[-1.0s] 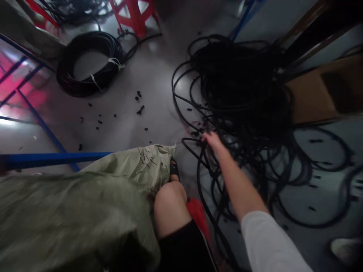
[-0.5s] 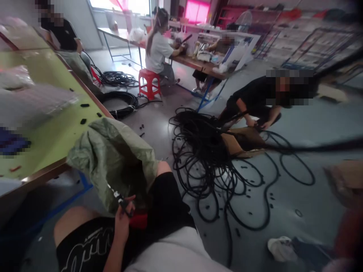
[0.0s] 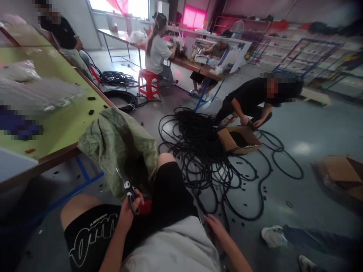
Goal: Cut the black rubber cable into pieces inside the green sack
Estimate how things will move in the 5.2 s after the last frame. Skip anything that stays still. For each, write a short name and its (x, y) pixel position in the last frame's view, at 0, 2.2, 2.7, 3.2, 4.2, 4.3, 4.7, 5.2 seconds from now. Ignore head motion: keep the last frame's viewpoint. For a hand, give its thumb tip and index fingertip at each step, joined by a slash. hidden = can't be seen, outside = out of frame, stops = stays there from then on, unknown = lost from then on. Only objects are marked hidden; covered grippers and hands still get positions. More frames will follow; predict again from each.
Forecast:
black-handled scissors: (129, 193) (133, 161) (127, 164) (132, 170) (125, 174) (124, 176) (133, 176) (131, 176)
long black rubber cable: hidden (172, 206) (166, 218) (214, 194) (164, 153) (161, 150) (159, 162) (162, 160)
left hand: (140, 196)/(140, 193) (147, 165)/(143, 166) (143, 167)/(137, 168) (137, 175)/(134, 173) (130, 180)/(132, 176) (130, 182)/(133, 178) (135, 185)/(136, 184) (134, 184)/(134, 181)

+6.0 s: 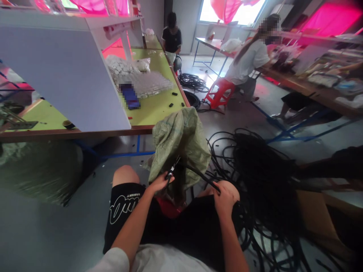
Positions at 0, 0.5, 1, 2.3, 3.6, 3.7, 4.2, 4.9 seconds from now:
black-handled scissors: (171, 171) (173, 171) (173, 172) (172, 171) (180, 178) stops
long black rubber cable: (208, 180) (208, 182) (208, 181) (207, 183) (200, 182) (200, 182) (199, 179) (198, 179)
left hand: (173, 178)/(173, 176) (176, 177)/(174, 182) (176, 178)/(173, 179) (175, 177)/(173, 178) (182, 187)/(178, 190) (184, 186)/(180, 191) (182, 185)/(179, 190) (183, 186)/(180, 186)
right hand: (215, 189)/(214, 183) (215, 190)/(214, 185) (216, 190)/(215, 184) (216, 190)/(214, 186) (198, 184)/(197, 178) (195, 180)/(194, 174) (195, 174)/(194, 175) (195, 176)/(196, 175)

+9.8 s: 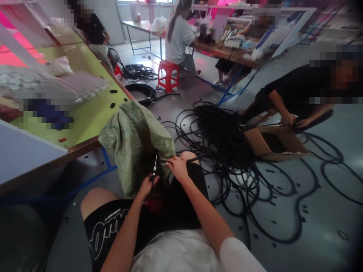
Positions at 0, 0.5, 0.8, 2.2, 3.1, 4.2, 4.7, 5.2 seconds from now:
right hand: (168, 163)/(168, 162) (168, 163)/(169, 161) (171, 159)/(173, 156) (167, 167)/(169, 162) (166, 164)/(168, 163) (172, 159)/(172, 155) (166, 166)/(166, 160) (167, 165)/(167, 163)

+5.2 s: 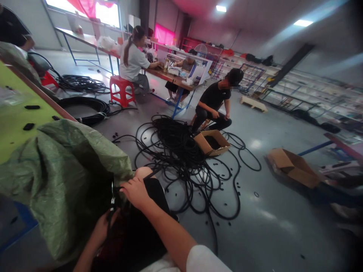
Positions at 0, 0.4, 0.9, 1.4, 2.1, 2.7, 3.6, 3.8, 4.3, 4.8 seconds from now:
left hand: (121, 210)/(119, 213) (119, 208)/(119, 206) (117, 211)/(118, 211) (116, 212)/(116, 209) (113, 215)/(113, 211) (114, 213)/(115, 215) (114, 211)/(114, 213) (114, 212)/(115, 216) (112, 210)/(111, 216) (116, 211)/(115, 208)

